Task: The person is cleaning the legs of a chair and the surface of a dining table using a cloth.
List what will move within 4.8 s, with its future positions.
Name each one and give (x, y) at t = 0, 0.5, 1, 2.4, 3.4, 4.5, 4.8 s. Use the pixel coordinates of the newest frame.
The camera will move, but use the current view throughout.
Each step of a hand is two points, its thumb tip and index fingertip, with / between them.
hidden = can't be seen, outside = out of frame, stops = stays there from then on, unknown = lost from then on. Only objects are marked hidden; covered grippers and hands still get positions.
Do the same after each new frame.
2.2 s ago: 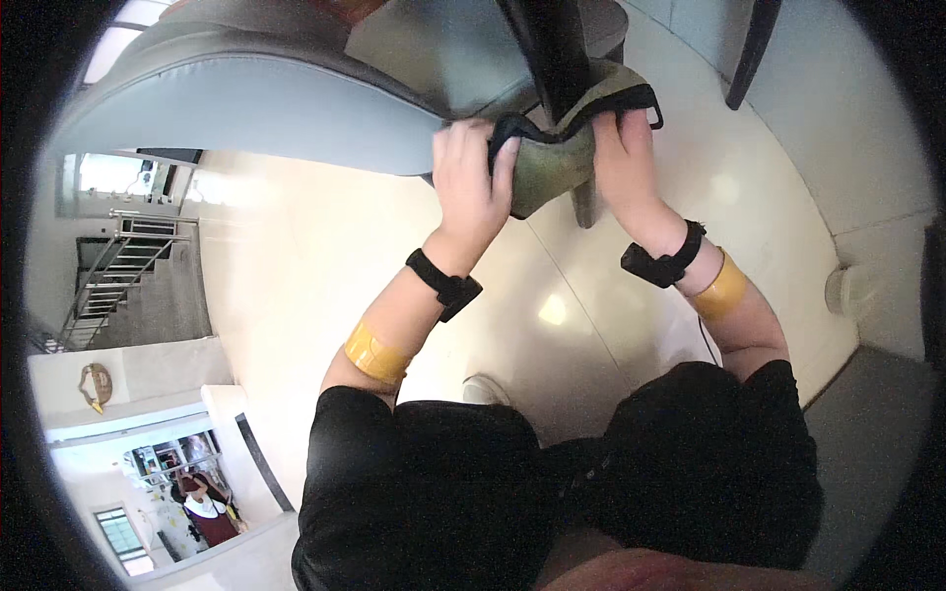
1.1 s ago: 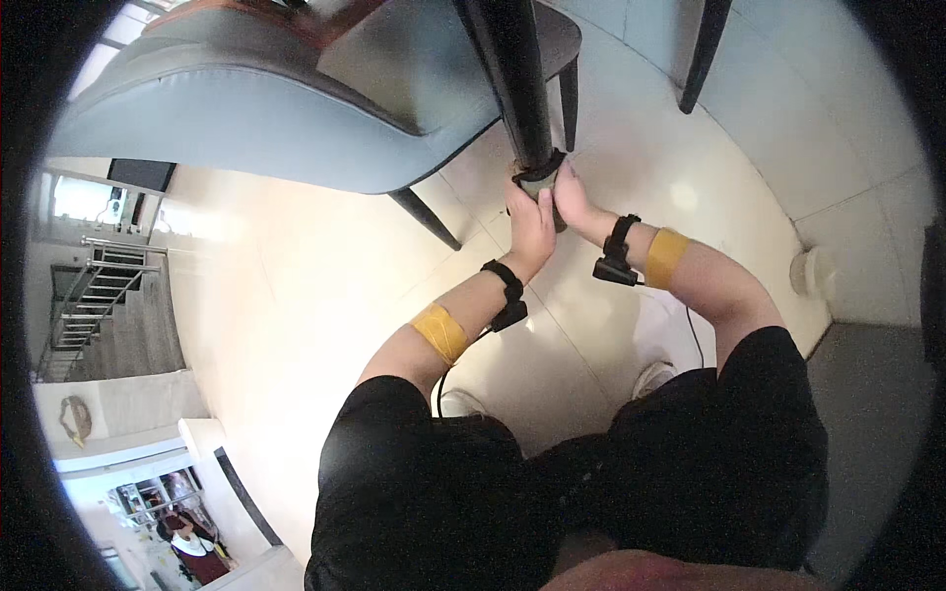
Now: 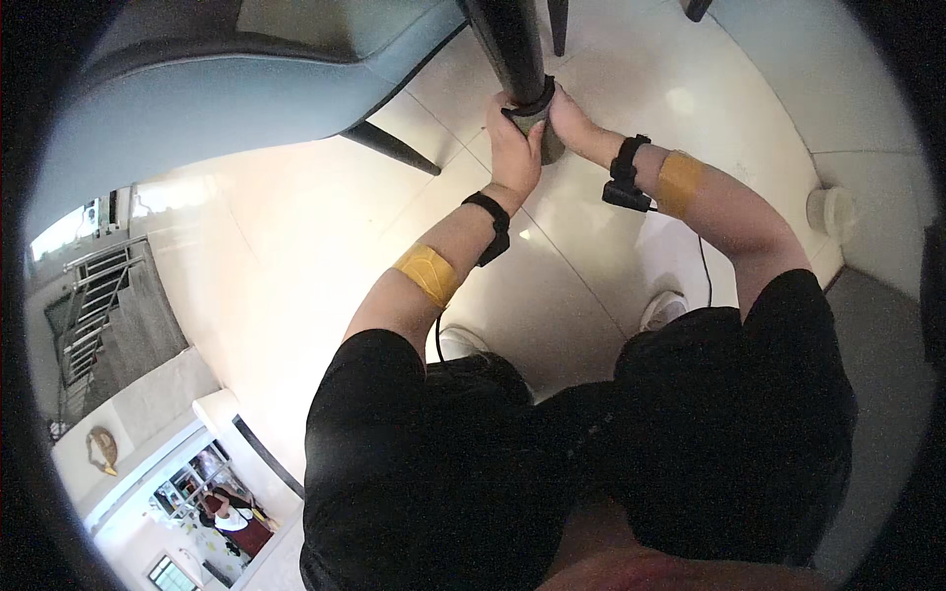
green cloth with black trim: (537, 118) (542, 127) (507, 24) outside hidden hidden hidden
left hand: (542, 123)/(506, 93) (539, 138)/(522, 114) (519, 44)/(453, 9) outside unknown
right hand: (546, 82)/(525, 89) (549, 107)/(525, 117) (530, 3)/outside outside unknown

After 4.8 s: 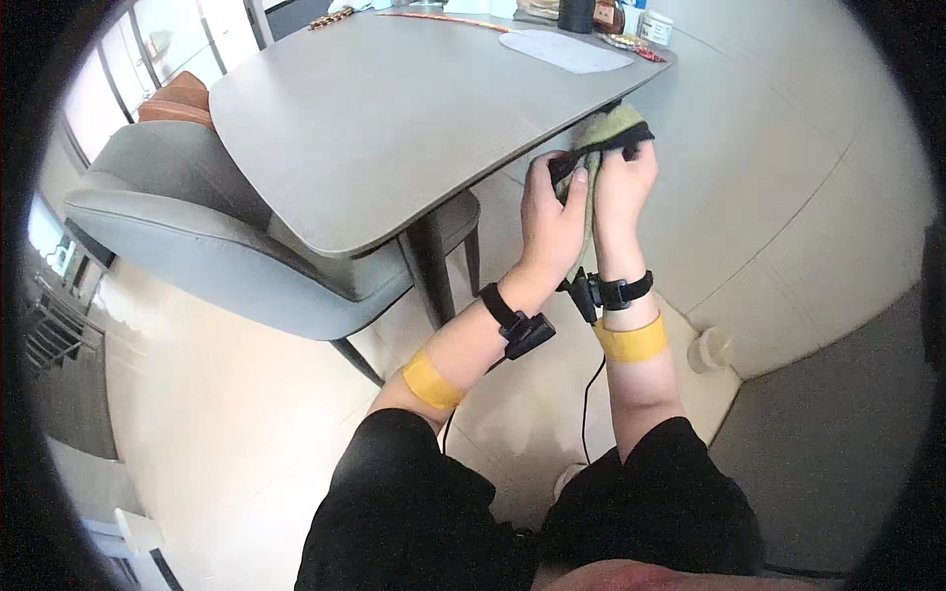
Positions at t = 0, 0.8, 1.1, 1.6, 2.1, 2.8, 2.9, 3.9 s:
green cloth with black trim: (599, 148) (683, 96) (600, 118) (558, 116) (606, 118) (632, 92) (641, 88) (576, 104)
left hand: (581, 174)/(564, 160) (578, 225)/(565, 200) (564, 240)/(557, 225) (533, 210)/(515, 183) (581, 150)/(577, 150) (627, 97)/(597, 81) (637, 89)/(612, 73) (591, 114)/(575, 99)
right hand: (616, 141)/(619, 127) (659, 93)/(664, 83) (597, 110)/(610, 94) (554, 116)/(566, 103) (617, 121)/(631, 109) (637, 94)/(633, 88) (643, 88)/(639, 81) (583, 121)/(580, 111)

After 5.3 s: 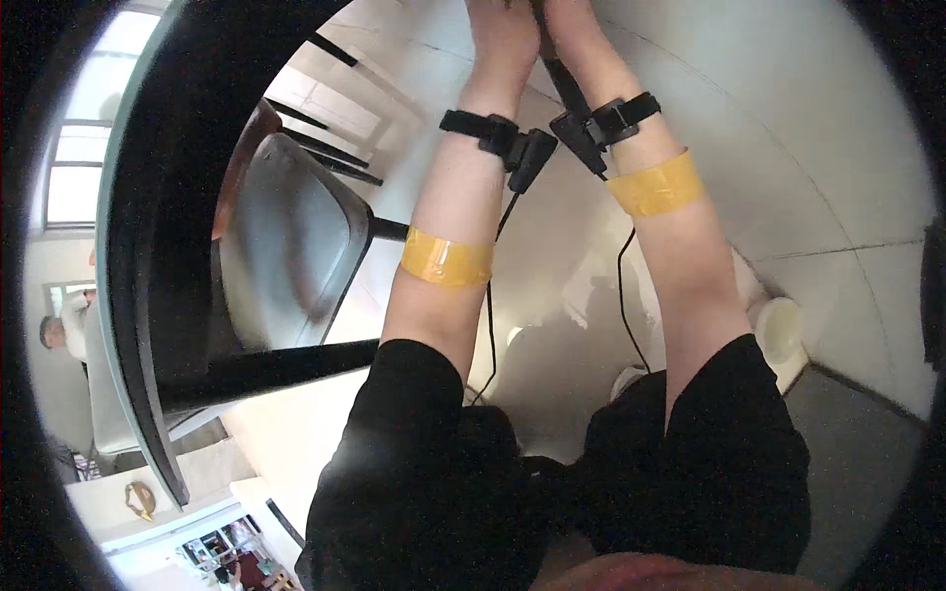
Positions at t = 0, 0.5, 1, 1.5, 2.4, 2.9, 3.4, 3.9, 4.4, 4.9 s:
green cloth with black trim: (542, 22) (552, 99) (576, 80) (618, 142) (594, 139) (561, 82) (580, 107) (610, 120) (540, 80) (566, 123)
left hand: outside (545, 93)/(522, 65) (571, 77)/(546, 47) (610, 144)/(594, 118) (594, 141)/(574, 119) (567, 82)/(538, 58) (582, 115)/(559, 92) (610, 127)/(597, 100) (550, 99)/(527, 73) (562, 128)/(550, 105)
right hand: outside (554, 71)/(537, 76) (574, 52)/(557, 56) (613, 131)/(600, 133) (590, 126)/(576, 127) (571, 44)/(550, 47) (580, 85)/(561, 91) (606, 121)/(604, 120) (542, 78)/(543, 73) (562, 124)/(550, 119)

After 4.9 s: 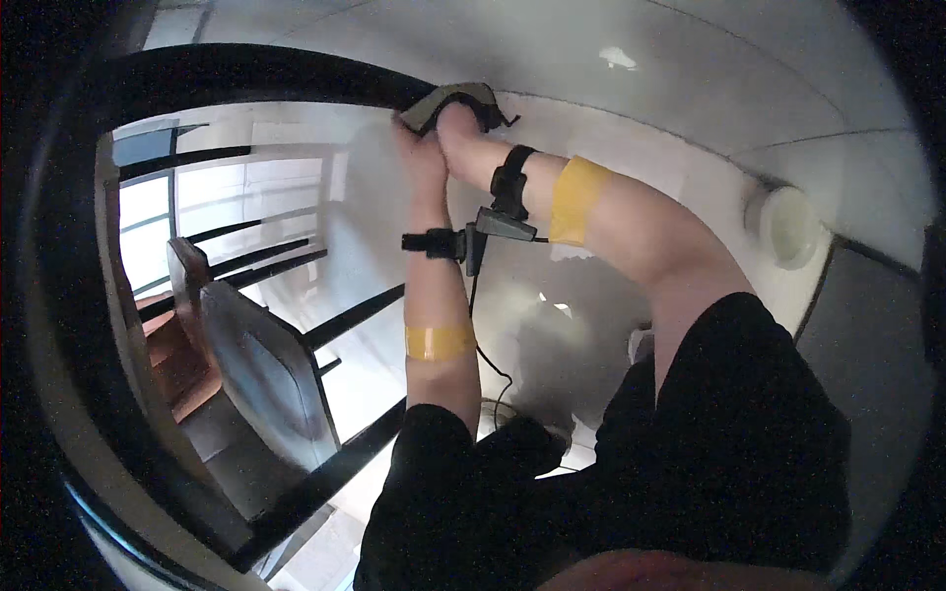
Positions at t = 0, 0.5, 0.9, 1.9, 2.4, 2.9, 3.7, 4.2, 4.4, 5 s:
green cloth with black trim: (448, 105) (460, 113) (369, 114) (328, 73) (438, 114) (477, 99) (288, 57) (328, 79) (147, 78) (227, 28)
left hand: (442, 117)/(416, 99) (453, 120)/(438, 108) (355, 135)/(321, 97) (331, 92)/(303, 76) (448, 127)/(434, 112) (425, 124)/(414, 110) (297, 94)/(295, 73) (297, 107)/(292, 85) (154, 99)/(200, 52) (183, 95)/(218, 49)
right hand: (447, 106)/(434, 107) (462, 109)/(443, 112) (380, 133)/(363, 143) (335, 70)/(329, 57) (456, 110)/(439, 110) (430, 115)/(424, 118) (297, 78)/(299, 80) (300, 59)/(298, 52) (151, 70)/(169, 45) (227, 59)/(256, 43)

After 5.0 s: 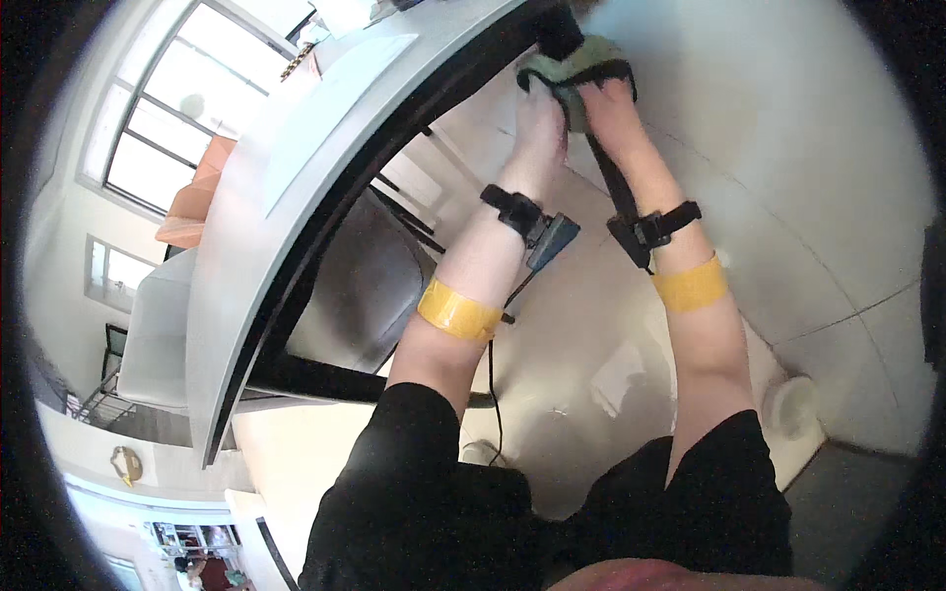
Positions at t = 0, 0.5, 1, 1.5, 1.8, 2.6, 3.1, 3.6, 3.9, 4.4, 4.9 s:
green cloth with black trim: (573, 68) (592, 80) (610, 28) (625, 157) (609, 75) (701, 68) (850, 131) hidden hidden (249, 61) (283, 132)
left hand: (526, 73)/(554, 71) (588, 109)/(601, 117) (565, 52)/(567, 40) (581, 231)/(568, 197) (557, 369)/(579, 329) (534, 405)/(540, 360) (624, 422)/(628, 421) (620, 570)/(619, 557) unknown
right hand: (566, 86)/(573, 90) (588, 101)/(599, 96) (586, 46)/(595, 51) (614, 150)/(625, 145) (584, 87)/(592, 79) (728, 58)/(712, 38) unknown

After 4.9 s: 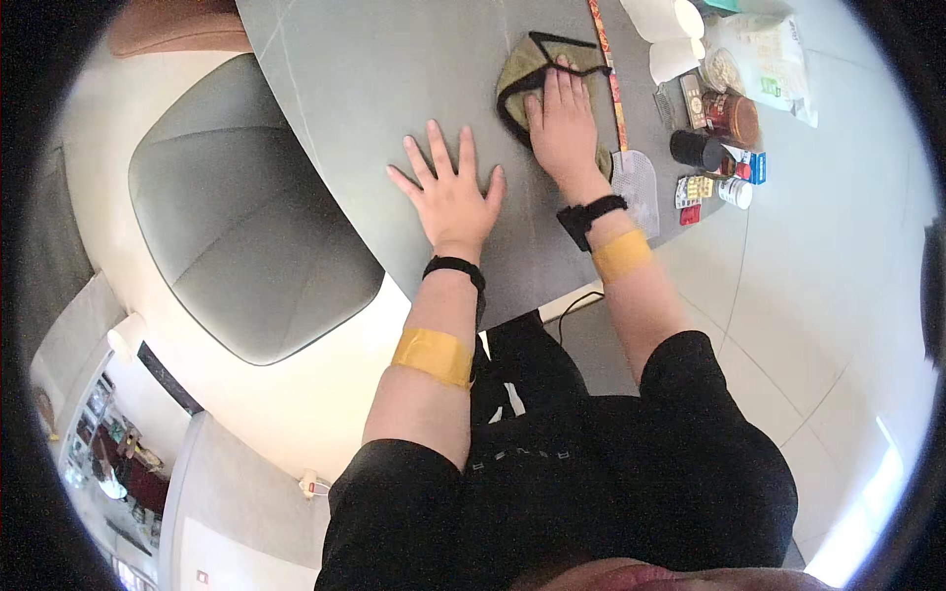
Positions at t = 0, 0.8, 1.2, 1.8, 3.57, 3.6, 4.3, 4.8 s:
green cloth with black trim: (547, 86) (545, 83) (546, 115) (505, 99) (602, 197) (590, 201) (614, 228) (617, 273)
left hand: (496, 170)/(466, 128) (478, 167)/(452, 127) (461, 172)/(437, 135) (453, 167)/(427, 131) (436, 229)/(422, 185) (436, 243)/(423, 196) (631, 273)/(589, 207) (613, 295)/(598, 249)
right hand: (532, 101)/(557, 71) (552, 106)/(559, 93) (532, 170)/(539, 143) (500, 127)/(517, 87) (654, 200)/(614, 179) (647, 202)/(603, 180) (670, 159)/(622, 142) (646, 231)/(627, 210)

